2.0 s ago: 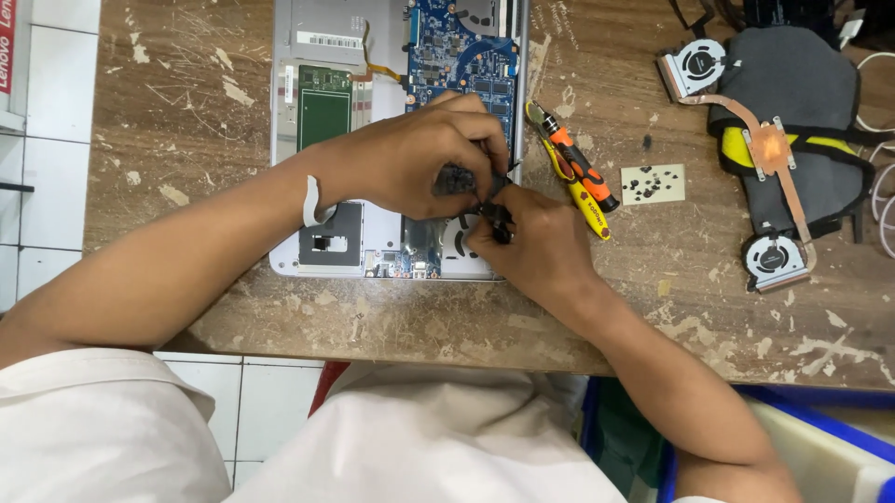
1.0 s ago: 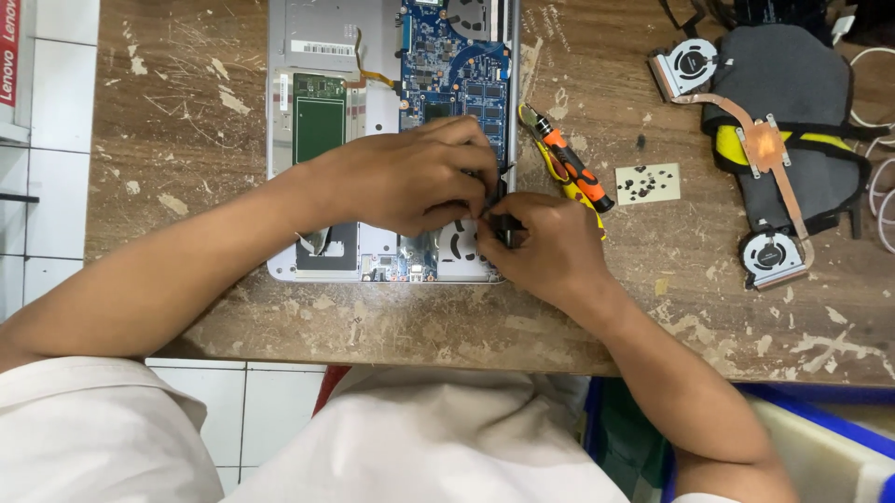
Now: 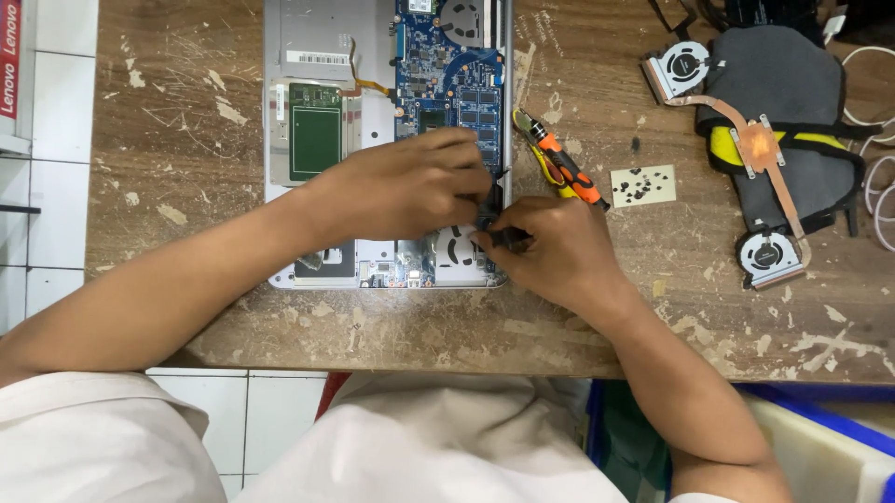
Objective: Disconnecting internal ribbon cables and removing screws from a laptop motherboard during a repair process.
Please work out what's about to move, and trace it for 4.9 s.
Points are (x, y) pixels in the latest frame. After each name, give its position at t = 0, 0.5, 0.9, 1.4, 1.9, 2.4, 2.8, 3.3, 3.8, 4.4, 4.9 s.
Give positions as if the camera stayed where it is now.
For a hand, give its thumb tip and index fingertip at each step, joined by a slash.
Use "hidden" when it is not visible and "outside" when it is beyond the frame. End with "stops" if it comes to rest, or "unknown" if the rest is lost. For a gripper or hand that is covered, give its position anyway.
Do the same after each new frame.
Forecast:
black tweezers: (509, 236) (510, 227) (516, 223) (517, 223) (524, 217) (540, 214) (548, 213) (573, 198) (566, 206) (561, 200) (559, 200)
thin black laptop cable: (484, 219) (488, 215) (491, 214) (493, 217) (495, 215) (499, 213) (506, 221) (517, 221) stops
left hand: (456, 213)/(460, 220) (459, 218)/(469, 215) (466, 222)/(474, 207) (470, 218)/(474, 211) (472, 212)/(470, 208) (466, 209)/(499, 206) (500, 223)/(507, 215) (511, 226)/(520, 214) (514, 227)/(496, 181) (510, 226)/(491, 183) (507, 230)/(492, 194)
right hand: (490, 235)/(494, 231) (487, 239)/(486, 231) (487, 236)/(489, 231) (487, 238)/(491, 232) (492, 238)/(500, 231) (500, 241)/(498, 234) (508, 238)/(506, 236) (518, 229)/(521, 223) (519, 230)/(508, 215) (517, 226)/(516, 227) (516, 233)/(522, 233)

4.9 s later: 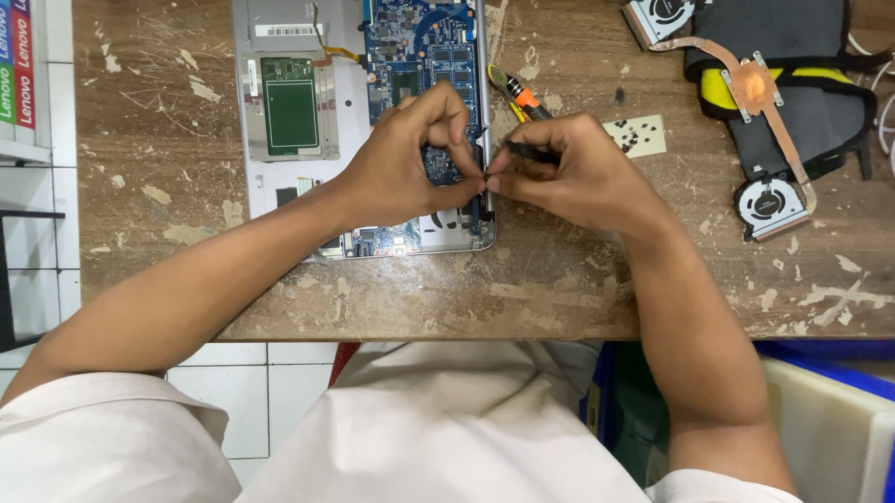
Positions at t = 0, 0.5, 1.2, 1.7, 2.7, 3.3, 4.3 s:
black tweezers: (533, 152) (532, 170) (531, 177) (528, 173) (542, 152) (544, 149) (532, 158)
left hand: (480, 186)/(457, 146) (477, 192)/(460, 170) (483, 192)/(466, 161) (480, 196)/(473, 154) (482, 191)/(466, 164) (486, 185)/(460, 150) (486, 187)/(466, 142)
right hand: (491, 190)/(497, 190) (491, 194)/(480, 180) (502, 198)/(491, 191) (504, 194)/(491, 185) (495, 193)/(498, 177) (496, 188)/(495, 168) (492, 179)/(485, 163)

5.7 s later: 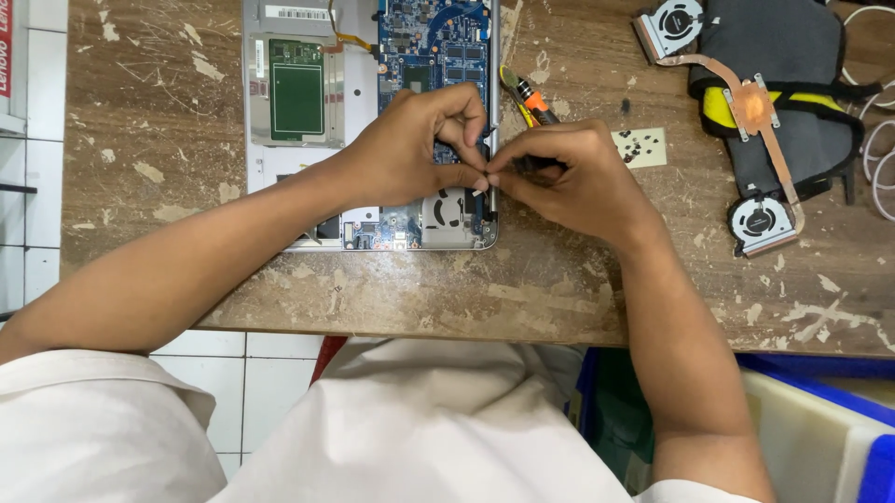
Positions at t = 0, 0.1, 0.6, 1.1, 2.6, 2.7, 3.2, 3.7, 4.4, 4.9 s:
black tweezers: (538, 163) (539, 165) (538, 164) (529, 147) (530, 151) (529, 150) (527, 149) (524, 149) (531, 149) (536, 143)
left hand: (492, 195)/(471, 149) (490, 195)/(471, 151) (497, 190)/(472, 147) (495, 182)/(478, 146) (482, 178)/(480, 142) (481, 178)/(479, 142) (481, 177)/(476, 141) (486, 177)/(477, 142) (480, 179)/(479, 144) (490, 176)/(492, 168)
right hand: (489, 182)/(486, 173) (494, 181)/(486, 174) (494, 193)/(495, 194) (489, 179)/(488, 180) (495, 178)/(492, 178) (500, 180)/(494, 180) (496, 178)/(493, 181) (494, 178)/(493, 180) (500, 177)/(492, 177) (502, 175)/(500, 175)

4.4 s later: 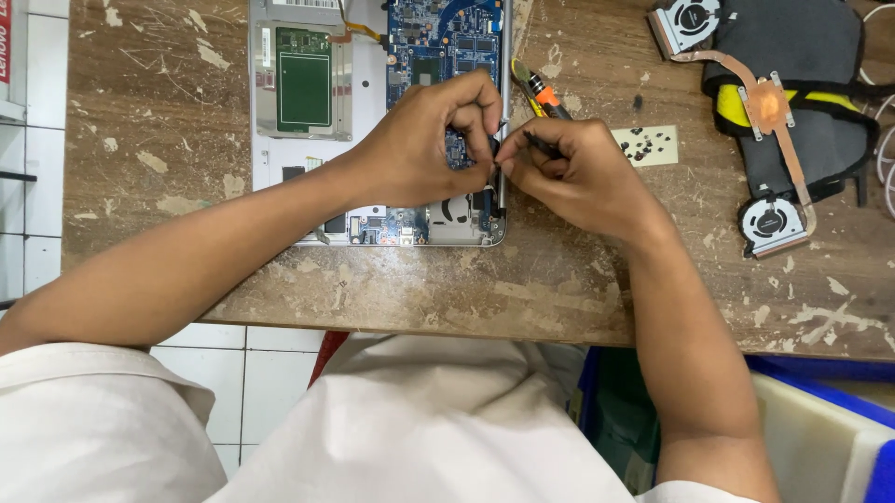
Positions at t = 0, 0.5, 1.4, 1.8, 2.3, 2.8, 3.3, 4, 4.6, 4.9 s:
black tweezers: (543, 145) (548, 139) (550, 138) (553, 135) (556, 128) (560, 108) (543, 163) (551, 163) stops
left hand: (491, 175)/(491, 139) (501, 172)/(503, 164) (495, 175)/(499, 172) (496, 180)/(496, 176) (496, 178)/(494, 175) (494, 174)/(489, 174) (496, 175)/(494, 172) (497, 172)/(491, 172) (498, 169)/(497, 170) (498, 168)/(498, 169)
right hand: (510, 173)/(502, 173) (512, 172)/(510, 171) (506, 171)/(508, 172) (505, 173)/(505, 170) (504, 170)/(509, 157) (543, 123)/(520, 125) (507, 172)/(506, 166) (514, 164)/(513, 161) (510, 170)/(506, 171) (506, 165)/(506, 165)

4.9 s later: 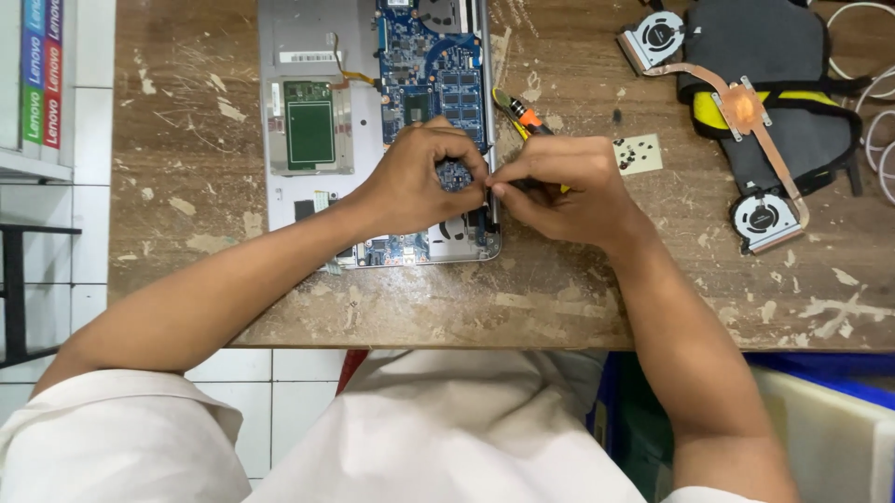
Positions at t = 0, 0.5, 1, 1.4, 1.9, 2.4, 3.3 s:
right hand: (488, 184)/(488, 184) (495, 182)/(493, 182) (501, 166)/(495, 169) (498, 177)/(495, 180) (502, 176)/(497, 179) (499, 174)/(490, 176) (513, 190)/(498, 188)

